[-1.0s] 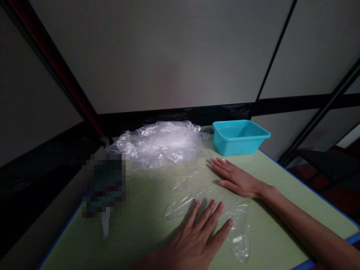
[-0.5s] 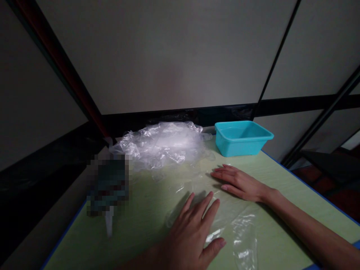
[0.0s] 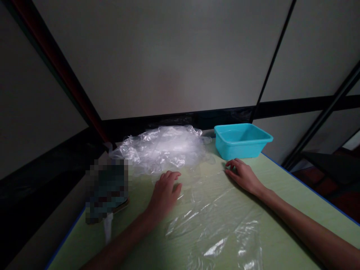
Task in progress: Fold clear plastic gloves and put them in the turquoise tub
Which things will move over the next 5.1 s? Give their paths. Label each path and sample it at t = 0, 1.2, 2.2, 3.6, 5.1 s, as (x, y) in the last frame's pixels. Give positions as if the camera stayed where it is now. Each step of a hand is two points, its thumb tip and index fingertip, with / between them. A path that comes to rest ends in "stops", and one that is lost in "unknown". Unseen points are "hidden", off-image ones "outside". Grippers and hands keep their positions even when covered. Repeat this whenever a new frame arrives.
clear plastic glove: (217, 214) (208, 193) (206, 207) (199, 230) (194, 229)
left hand: (177, 184)/(181, 177) (185, 177)/(184, 178) outside/(205, 269) (179, 196)/(180, 196) (179, 202)/(189, 199)
right hand: (227, 169)/(226, 168) (228, 166)/(231, 170) (225, 175)/(224, 170) (207, 187)/(205, 172) (196, 195)/(190, 189)

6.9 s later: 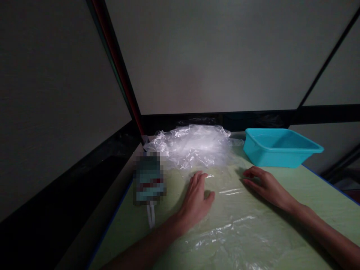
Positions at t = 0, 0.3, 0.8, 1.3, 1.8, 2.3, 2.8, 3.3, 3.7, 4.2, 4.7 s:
left hand: (210, 193)/(210, 177) (211, 193)/(215, 181) (228, 211)/(219, 184) (229, 212)/(219, 185) (215, 189)/(212, 180) (208, 188)/(210, 178) (205, 184)/(212, 183) (209, 186)/(210, 185) (241, 230)/(232, 192) (241, 238)/(230, 195) (216, 192)/(218, 180)
right hand: (244, 179)/(243, 178) (239, 189)/(232, 181) (232, 219)/(221, 186) (252, 208)/(242, 181) (249, 185)/(245, 182) (249, 183)/(251, 188) (250, 186)/(248, 178) (253, 185)/(248, 178) (247, 231)/(230, 192) (262, 224)/(244, 188) (264, 187)/(252, 182)

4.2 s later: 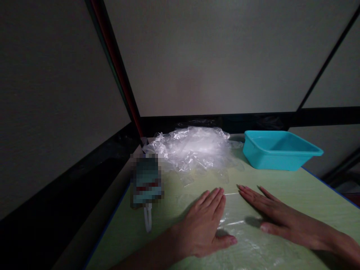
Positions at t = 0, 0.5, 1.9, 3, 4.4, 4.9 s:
clear plastic glove: (233, 230) (233, 230) (233, 223) (233, 220) (239, 214) (231, 212)
left hand: (239, 243)/(229, 199) (214, 195)/(216, 183) (214, 199)/(216, 183) (211, 198)/(217, 185) (226, 230)/(229, 234) (240, 242)/(247, 230)
right hand: (261, 228)/(243, 192) (263, 190)/(251, 185) (260, 192)/(247, 185) (263, 190)/(252, 189) (260, 189)/(251, 181) (246, 236)/(245, 217)

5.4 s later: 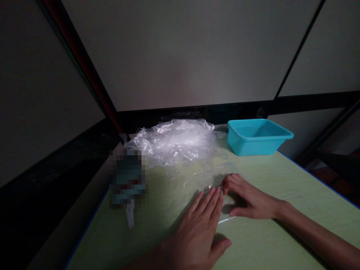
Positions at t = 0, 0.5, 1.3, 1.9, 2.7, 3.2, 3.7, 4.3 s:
clear plastic glove: (213, 199) (213, 198) (213, 198) (214, 203) (221, 208) (224, 211) (224, 214) (226, 217)
left hand: (230, 245)/(227, 202) (231, 243)/(230, 201) (209, 202)/(209, 181) (196, 191)/(201, 174) (245, 269)/(250, 250) outside/(261, 268) outside outside
right hand: (229, 216)/(225, 199) (232, 194)/(226, 186) (234, 186)/(226, 180) (248, 192)/(240, 191) (228, 190)/(216, 186) (224, 182)/(217, 181) (225, 176)/(215, 173) (221, 175)/(215, 174)

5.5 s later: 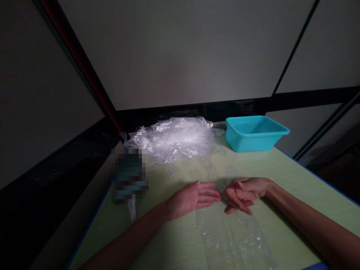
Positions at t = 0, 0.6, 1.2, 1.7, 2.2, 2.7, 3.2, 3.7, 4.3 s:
clear plastic glove: (226, 214) (226, 214) (229, 220) (228, 204) (220, 187) (220, 187) (219, 184) stops
left hand: (199, 179)/(217, 184) (189, 177)/(215, 182) (195, 184)/(217, 192) (196, 179)/(218, 195) (200, 183)/(211, 182) (201, 182)/(211, 181) (193, 172)/(193, 160) (203, 187)/(188, 155) (220, 224)/(220, 187)
right hand: (243, 179)/(245, 204) (260, 198)/(245, 203) unknown

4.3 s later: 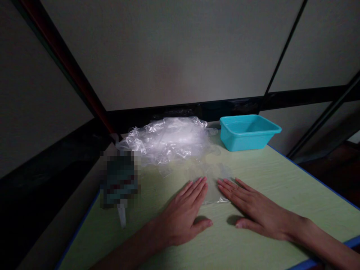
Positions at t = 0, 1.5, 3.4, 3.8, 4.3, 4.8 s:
clear plastic glove: (213, 184) (213, 184) (211, 183) (211, 182) (215, 181) (209, 191)
left hand: (213, 225)/(214, 187) (210, 197)/(206, 169) (206, 217)/(210, 187) (205, 214)/(210, 191) (196, 190)/(197, 194) (192, 170)/(188, 174)
right hand: (236, 229)/(219, 189) (213, 189)/(208, 165) unknown

